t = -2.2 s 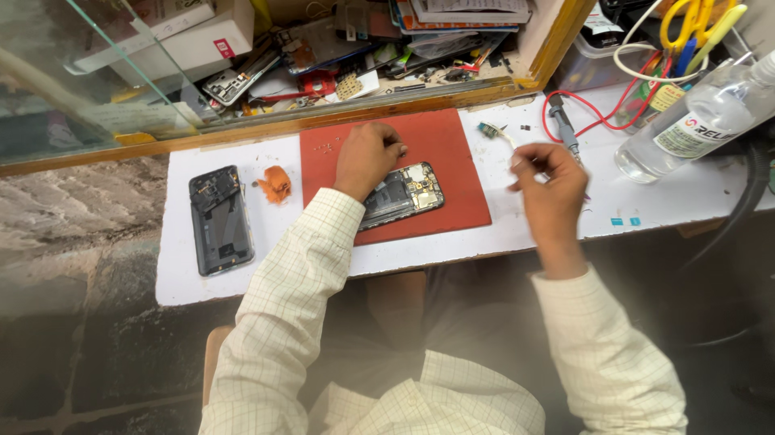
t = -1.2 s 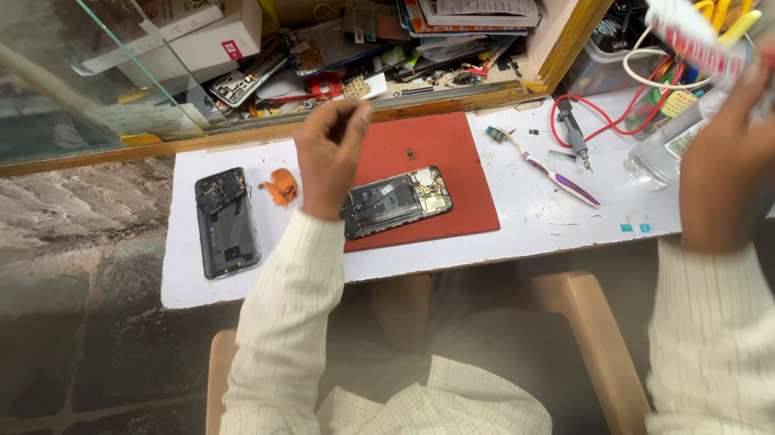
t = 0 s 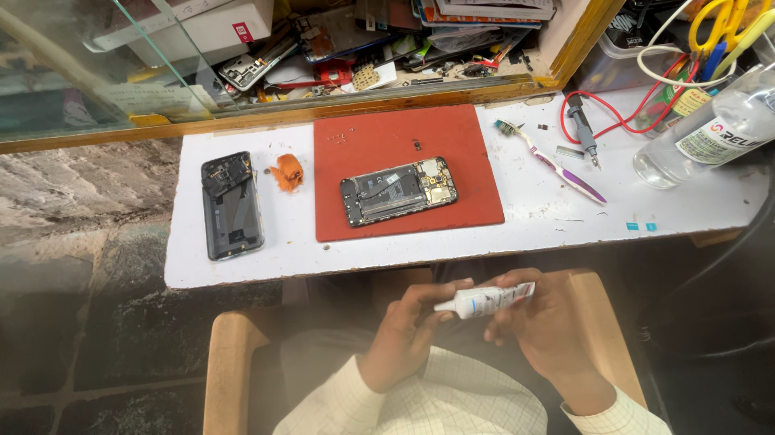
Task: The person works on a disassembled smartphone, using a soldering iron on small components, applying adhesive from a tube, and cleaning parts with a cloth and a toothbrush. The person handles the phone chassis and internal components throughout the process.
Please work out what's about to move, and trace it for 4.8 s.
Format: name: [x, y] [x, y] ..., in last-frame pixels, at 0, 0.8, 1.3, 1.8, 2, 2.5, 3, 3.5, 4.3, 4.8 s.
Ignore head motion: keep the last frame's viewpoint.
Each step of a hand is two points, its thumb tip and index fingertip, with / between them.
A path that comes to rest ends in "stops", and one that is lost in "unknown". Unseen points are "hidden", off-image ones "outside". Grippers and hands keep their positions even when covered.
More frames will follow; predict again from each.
white adhesive tube: [487, 300] [497, 303] [486, 302] [481, 302] [480, 298] [522, 263] [493, 267] [479, 175] stops
small white tube cap: [443, 307] [442, 302] [442, 305] [440, 303] [437, 303] [426, 295] [416, 287] [424, 286] stops
left hand: [447, 315]/[452, 289] [423, 282]/[427, 326] [433, 299]/[441, 313] [443, 304]/[442, 305] [447, 310]/[438, 297] [405, 270]/[417, 293] [405, 280]/[416, 307] [418, 277]/[426, 290] [418, 276]/[423, 299] [419, 277]/[424, 298]
right hand: [499, 314]/[496, 283] [510, 318]/[503, 289] [495, 315]/[486, 290] [490, 313]/[481, 288] [489, 309]/[479, 285] [522, 278]/[520, 251] [503, 273]/[499, 251] [480, 183]/[483, 162] [468, 183]/[470, 163] [475, 181]/[477, 160]

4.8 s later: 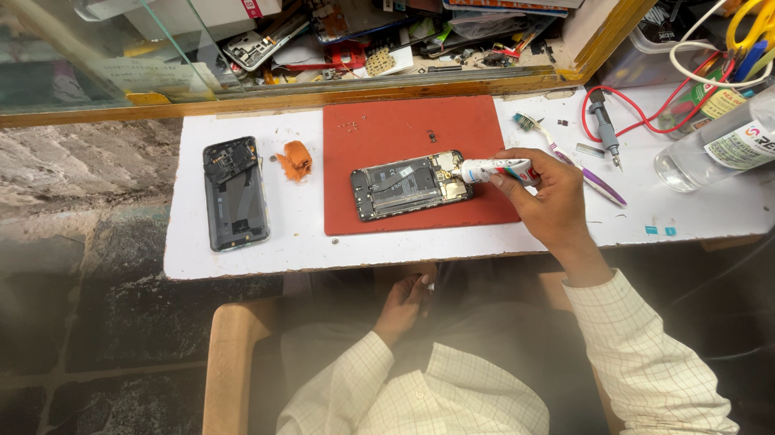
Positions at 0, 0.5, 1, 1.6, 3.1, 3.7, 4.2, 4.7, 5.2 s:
white adhesive tube: [495, 172] [549, 243] [539, 279] [535, 279] [478, 226] [452, 212] [443, 211] [451, 226] [450, 229]
small white tube cap: [430, 285] [452, 285] [451, 269] [454, 272] hidden [491, 184] [510, 154] [469, 143] [461, 146]
left hand: [427, 275]/[430, 296] [436, 281]/[448, 297] [436, 260]/[445, 287] [439, 263]/[451, 288] [452, 197]/[473, 204] [458, 188]/[454, 170] [458, 182]/[453, 145] [465, 201]/[468, 175] [467, 203]/[470, 177]
right hand: [496, 179]/[500, 158] [567, 248]/[563, 223] [543, 293]/[556, 265] [542, 291]/[552, 265] [468, 238]/[488, 218] [492, 189]/[498, 172] [512, 158]/[508, 147] [476, 148]/[474, 129] [468, 148]/[465, 132]

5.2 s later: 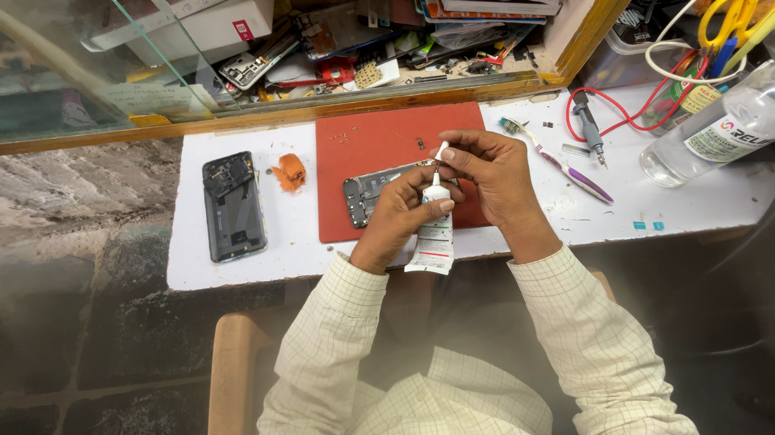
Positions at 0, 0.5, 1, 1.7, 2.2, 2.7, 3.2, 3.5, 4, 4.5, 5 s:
white adhesive tube: [434, 230] [434, 231] [433, 232] [435, 232] [438, 237] [434, 238] [610, 129] [620, 135] [629, 163] stops
small white tube cap: [442, 150] [441, 150] [442, 152] [446, 176] hidden hidden hidden hidden hidden hidden hidden
open phone chassis with battery and board: [383, 193] [383, 193] [383, 193] [383, 193] [383, 193] [383, 193] [383, 193] [383, 193] [383, 193] [415, 192] [422, 188]
small dark phone component: [420, 143] [420, 143] [420, 143] [420, 143] [420, 143] [420, 143] [420, 143] [420, 143] [420, 143] [420, 142] [480, 140]
gray soldering iron: [589, 127] [589, 127] [589, 127] [589, 127] [589, 127] [589, 127] [589, 127] [587, 126] [606, 148] stops
left hand: [449, 204]/[452, 179] [450, 205]/[453, 178] [450, 206]/[454, 179] [453, 211]/[426, 164] [461, 219]/[427, 149] [460, 217]/[419, 138] [394, 170]/[382, 161] [393, 171]/[381, 163] [421, 190]/[401, 157] [431, 212]/[409, 164] [430, 207]/[404, 152]
right hand: [449, 151]/[445, 136] [449, 152]/[446, 136] [450, 153]/[443, 138] [448, 170]/[446, 169] [443, 177]/[459, 182] [442, 172]/[457, 186] [589, 79]/[600, 69] [590, 78]/[603, 76] [450, 144]/[450, 137] [418, 141]/[425, 139] [482, 146]/[480, 136]

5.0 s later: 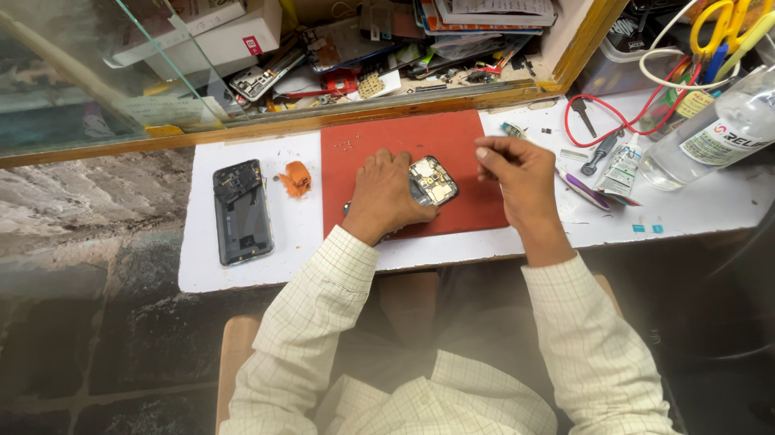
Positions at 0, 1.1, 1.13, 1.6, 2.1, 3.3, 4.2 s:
open phone chassis with battery and board: [419, 188] [424, 200] [424, 200] [419, 200] [405, 201] [400, 207] [403, 194]
small dark phone component: [477, 146] [453, 186] [451, 186] [461, 181] [470, 181] hidden hidden
left hand: [431, 212]/[405, 159] [429, 183]/[428, 169] [430, 183]/[432, 170] [426, 204]/[418, 171] [428, 219]/[382, 192] [399, 173]/[395, 169] [398, 166]/[394, 161]
right hand: [481, 152]/[479, 143] [454, 189]/[465, 174] [454, 190]/[465, 174] [467, 183]/[460, 171] [476, 182]/[469, 177] [410, 231]/[421, 199] [420, 252]/[419, 226]

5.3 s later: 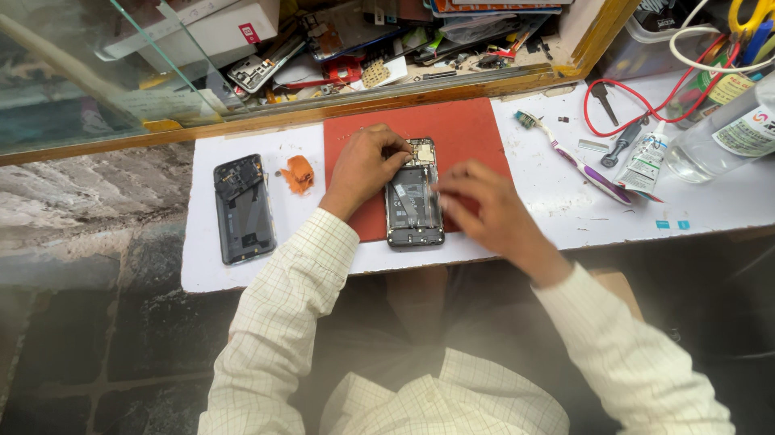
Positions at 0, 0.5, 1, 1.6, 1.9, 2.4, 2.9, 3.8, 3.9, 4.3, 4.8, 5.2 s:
orange cloth: [298, 174] [298, 174] [298, 174] [298, 174] [298, 174] [298, 174] [298, 174] [298, 174] [298, 174] [298, 174] [296, 166] [339, 202]
left hand: [408, 157]/[405, 153] [408, 158]/[406, 153] [407, 157]/[407, 151] [401, 155]/[403, 150] [394, 155]/[398, 149] [393, 160]/[405, 155] [379, 146]/[385, 136] [350, 208]/[350, 174] [356, 223]/[354, 190] [357, 222]/[344, 197] [300, 170]/[295, 174] [313, 201]/[324, 198]
right hand: [441, 206]/[436, 190] [439, 159]/[422, 153] [437, 160]/[417, 155] [437, 160]/[419, 158] [442, 157]/[426, 151] [446, 163]/[433, 158] [387, 228]/[446, 163] [443, 223]/[435, 139] [455, 217]/[436, 135] [460, 214]/[427, 142] [461, 264]/[449, 202] [434, 252]/[422, 226]

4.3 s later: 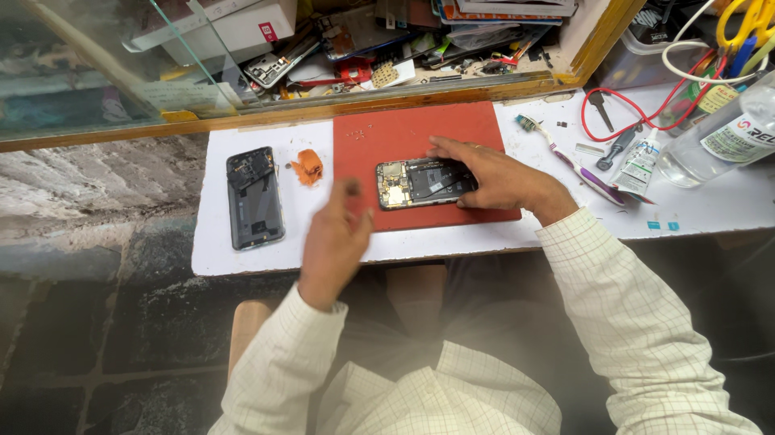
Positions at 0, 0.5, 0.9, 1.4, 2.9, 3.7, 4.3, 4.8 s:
orange cloth: [308, 167] [307, 158] [348, 190] [392, 198] [391, 211] [387, 202] [361, 186] [371, 201]
left hand: [364, 211]/[353, 187] [310, 162]/[305, 166] [324, 189]/[334, 186] [380, 215]/[377, 203] [385, 196]/[396, 199] [387, 198]/[386, 194] [360, 179]/[356, 175] [367, 189]/[368, 187]
right hand: [462, 207]/[432, 138] [463, 250]/[454, 191] [438, 237]/[428, 212] [397, 198]/[395, 182] [422, 208]/[425, 194] [460, 189]/[464, 173] [621, 139]/[629, 141] [612, 137]/[624, 129]

